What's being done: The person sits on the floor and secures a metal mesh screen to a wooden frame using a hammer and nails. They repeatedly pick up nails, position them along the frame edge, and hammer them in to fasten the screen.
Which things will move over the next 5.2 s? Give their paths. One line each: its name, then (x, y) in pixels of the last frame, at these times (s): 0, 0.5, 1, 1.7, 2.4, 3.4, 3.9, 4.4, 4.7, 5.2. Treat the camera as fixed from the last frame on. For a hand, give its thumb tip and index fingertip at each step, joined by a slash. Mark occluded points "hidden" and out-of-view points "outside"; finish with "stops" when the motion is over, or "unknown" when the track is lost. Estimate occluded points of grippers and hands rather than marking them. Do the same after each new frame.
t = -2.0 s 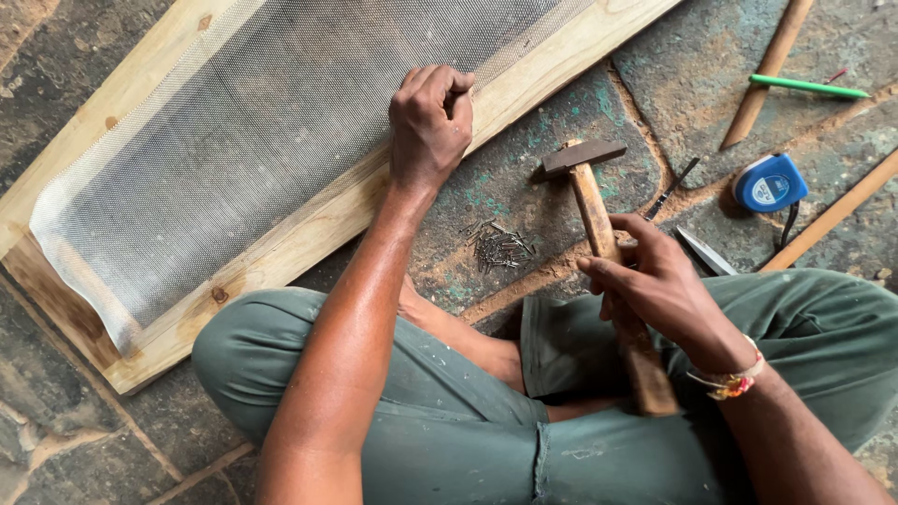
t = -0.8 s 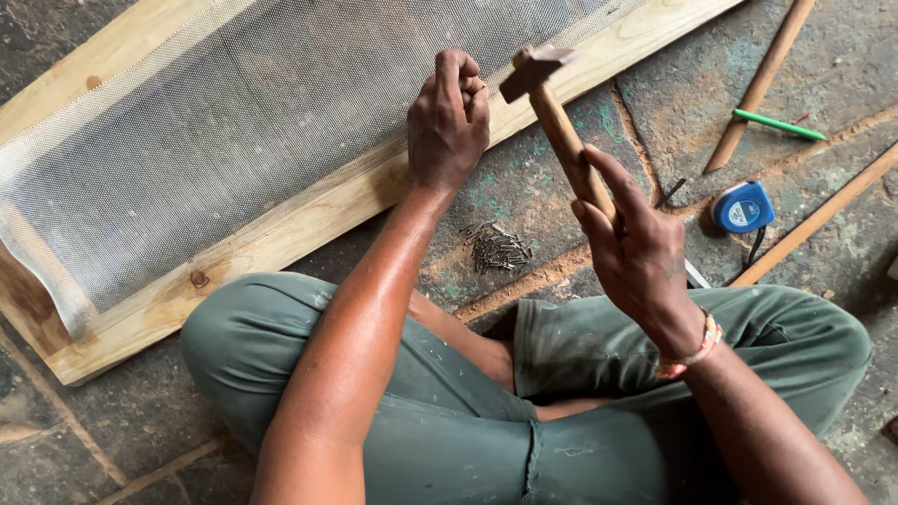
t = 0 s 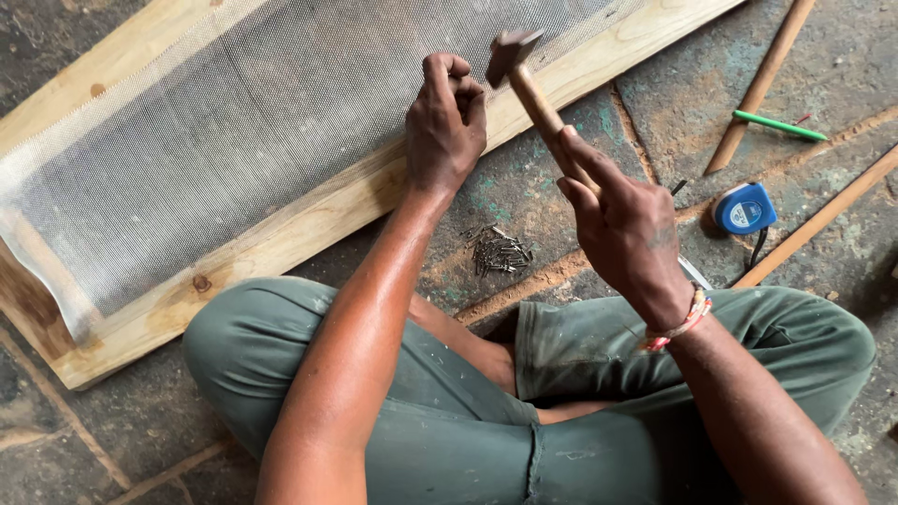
wooden-handled hammer: (557, 135) (570, 124) (554, 126) (563, 119) (545, 132) (590, 194) (636, 228) (646, 230) (643, 234) (628, 220)
small metal nail: hidden hidden hidden hidden hidden hidden hidden (507, 214) (523, 169) (406, 122)
left hand: (476, 82)/(462, 66) (461, 95)/(458, 66) (458, 102)/(456, 70) (459, 98)/(454, 48) (456, 92)/(451, 38) (463, 88)/(486, 62) (497, 204)/(519, 206) (502, 207)/(513, 210) (505, 170)/(517, 166) (402, 115)/(403, 109)
right hand: (563, 180)/(568, 134) (574, 180)/(592, 126) (568, 167)/(579, 127) (566, 168)/(574, 113) (559, 182)/(563, 131) (592, 232)/(602, 180) (638, 245)/(635, 208) (646, 248)/(645, 209) (642, 248)/(641, 209) (627, 242)/(633, 203)

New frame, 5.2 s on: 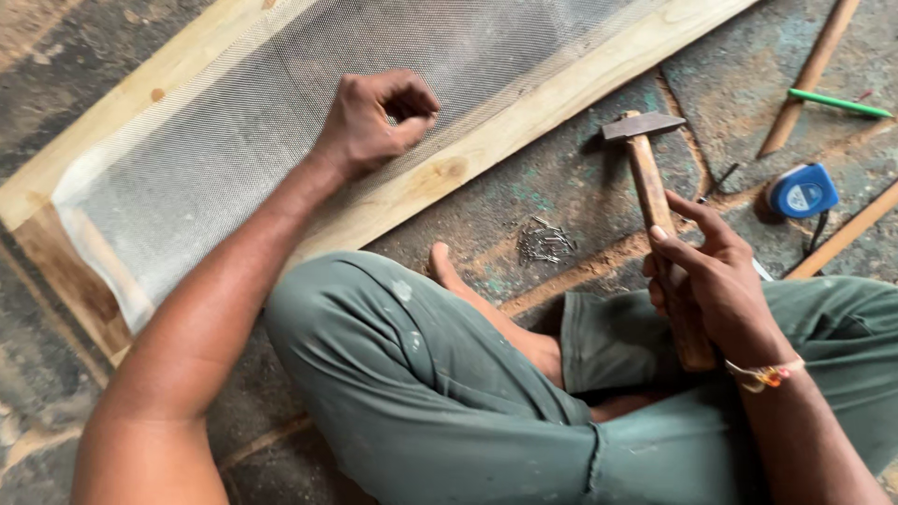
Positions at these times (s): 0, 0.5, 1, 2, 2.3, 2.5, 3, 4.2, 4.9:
wooden-handled hammer: (655, 213) (627, 202) (607, 192) (493, 175) (483, 178) (465, 186) (490, 179) (470, 191) (468, 198)
left hand: (428, 114)/(429, 108) (440, 116)/(442, 100) (437, 119)/(431, 99) (416, 227)/(396, 151) (403, 218)/(387, 154) (402, 220)/(384, 156) (400, 222)/(384, 158) (398, 216)/(383, 147) (400, 217)/(380, 151)
right hand: (656, 234)/(659, 197) (647, 234)/(644, 214) (624, 252)/(641, 209) (534, 242)/(545, 196) (531, 241)/(541, 198) (521, 249)/(518, 209) (535, 238)/(543, 199) (523, 239)/(524, 200) (532, 244)/(517, 206)

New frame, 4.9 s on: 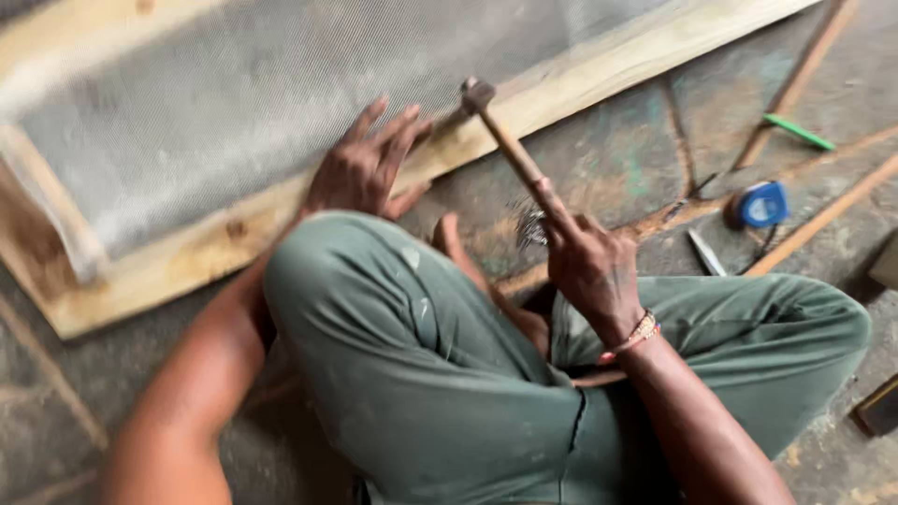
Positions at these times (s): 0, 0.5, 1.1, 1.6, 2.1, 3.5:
wooden-handled hammer: (528, 171) (654, 222) (673, 209) stops
wooden frame with mesh screen: (330, 67) (330, 67) (330, 67) (379, 56) (399, 62) (399, 62)
small metal nail: hidden hidden hidden (555, 189) (553, 208) (494, 76)
left hand: (423, 191)/(419, 118) (362, 155)/(340, 113) outside (93, 265)/(78, 284) (484, 217)/(489, 196) (490, 74)/(490, 68)
right hand: (553, 228)/(548, 189) (648, 244)/(665, 211) (548, 201)/(555, 202) (562, 195)/(575, 188) (552, 215)/(574, 195) (628, 252)/(679, 194)

